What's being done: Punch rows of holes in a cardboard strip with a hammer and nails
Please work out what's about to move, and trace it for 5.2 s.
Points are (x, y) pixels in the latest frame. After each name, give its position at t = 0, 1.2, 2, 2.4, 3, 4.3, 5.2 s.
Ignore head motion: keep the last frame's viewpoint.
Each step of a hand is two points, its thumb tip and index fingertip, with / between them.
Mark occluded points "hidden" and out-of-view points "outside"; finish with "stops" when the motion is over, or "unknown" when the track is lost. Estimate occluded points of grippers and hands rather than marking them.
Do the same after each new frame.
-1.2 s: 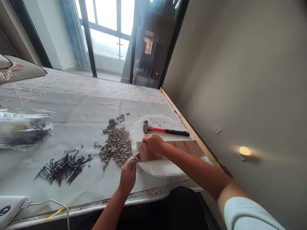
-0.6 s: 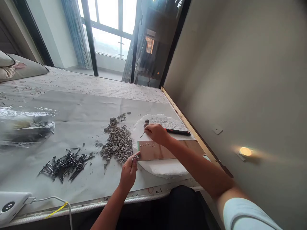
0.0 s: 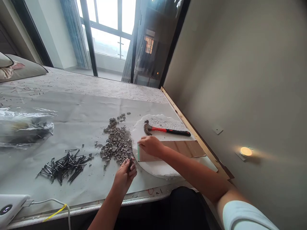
small bunch of nails: (130, 165) (133, 160) (132, 160) (132, 160) (133, 178) (113, 172) (118, 179)
single steel nail: (139, 146) hidden hidden hidden (138, 175) (151, 206) (150, 202)
left hand: (132, 159)/(133, 161) (135, 161)/(138, 160) (134, 160)/(136, 163) (134, 160)/(136, 162) (136, 174)/(134, 175) (114, 180)/(118, 178) (112, 183)/(121, 169)

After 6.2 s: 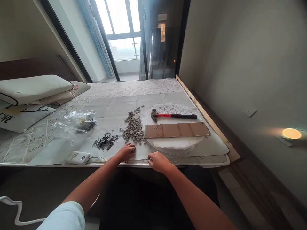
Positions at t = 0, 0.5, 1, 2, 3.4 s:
brown cardboard strip: (177, 130) (177, 130) (177, 130) (174, 130) (176, 120)
right hand: (149, 161)/(148, 161) (149, 161)/(148, 161) (148, 160)/(147, 160) (149, 172)/(145, 173) (188, 124)/(186, 126)

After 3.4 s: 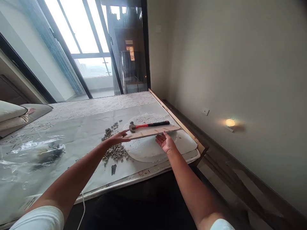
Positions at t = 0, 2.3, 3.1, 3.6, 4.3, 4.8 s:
brown cardboard strip: (153, 131) (158, 139) stops
left hand: (130, 139)/(130, 130) outside outside outside outside/(124, 228) (115, 171)/(114, 173)
right hand: (163, 132)/(162, 134) (144, 165)/(141, 158) (145, 166)/(143, 160) (147, 167)/(145, 160) (141, 167)/(139, 161) (140, 164)/(138, 160)

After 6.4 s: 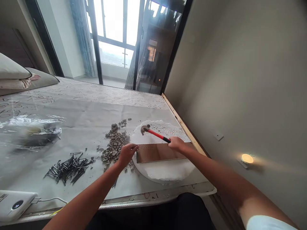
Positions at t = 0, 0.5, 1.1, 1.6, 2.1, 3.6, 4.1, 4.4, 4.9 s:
claw hammer with red and black handle: (163, 139) (173, 153) (175, 158) (173, 162) (169, 161) (167, 163) (167, 164) (168, 159) (163, 167)
right hand: (169, 145)/(169, 144) (171, 166)/(179, 165) (173, 173)/(180, 173) (171, 176)/(179, 176) (167, 175)/(175, 174) (167, 178)/(170, 176) (168, 181)/(170, 177) (168, 178)/(170, 174) (171, 183)/(171, 178)

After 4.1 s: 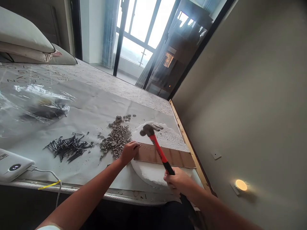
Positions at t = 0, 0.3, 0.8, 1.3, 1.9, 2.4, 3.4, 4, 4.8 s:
claw hammer with red and black handle: (166, 165) (168, 161) (162, 167) (168, 161) (159, 167) (160, 166) (181, 182) (182, 174) (185, 177)
single steel nail: (139, 146) (140, 146) (137, 147) (139, 145) (136, 145) (133, 152) hidden hidden hidden
left hand: (139, 146)/(140, 149) (139, 146)/(140, 148) (139, 146)/(140, 149) (139, 146)/(140, 148) (135, 148)/(138, 146) (134, 153)/(136, 149) (105, 168)/(104, 169) (147, 140)/(141, 143) (147, 143)/(141, 149)
right hand: (164, 182)/(167, 178) (164, 179)/(168, 175) (166, 185)/(168, 180) (165, 179)/(167, 175) (163, 187)/(164, 182) (161, 187)/(163, 182) (176, 191)/(175, 193) (178, 189)/(177, 193) (182, 191)/(183, 198)

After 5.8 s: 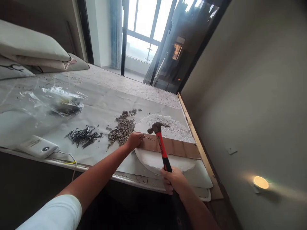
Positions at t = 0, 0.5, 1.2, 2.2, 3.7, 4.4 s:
claw hammer with red and black handle: (166, 160) (164, 150) (162, 150) (162, 160) (179, 159) (179, 157)
left hand: (144, 136)/(143, 141) (143, 137)/(142, 142) (143, 138)/(142, 142) (116, 154)/(115, 155) (147, 129)/(146, 133) (147, 130)/(142, 135)
right hand: (158, 169)/(165, 172) (156, 162)/(164, 164) (156, 165)/(163, 163) (154, 172)/(162, 173) (171, 170)/(173, 171) (173, 172)/(175, 171)

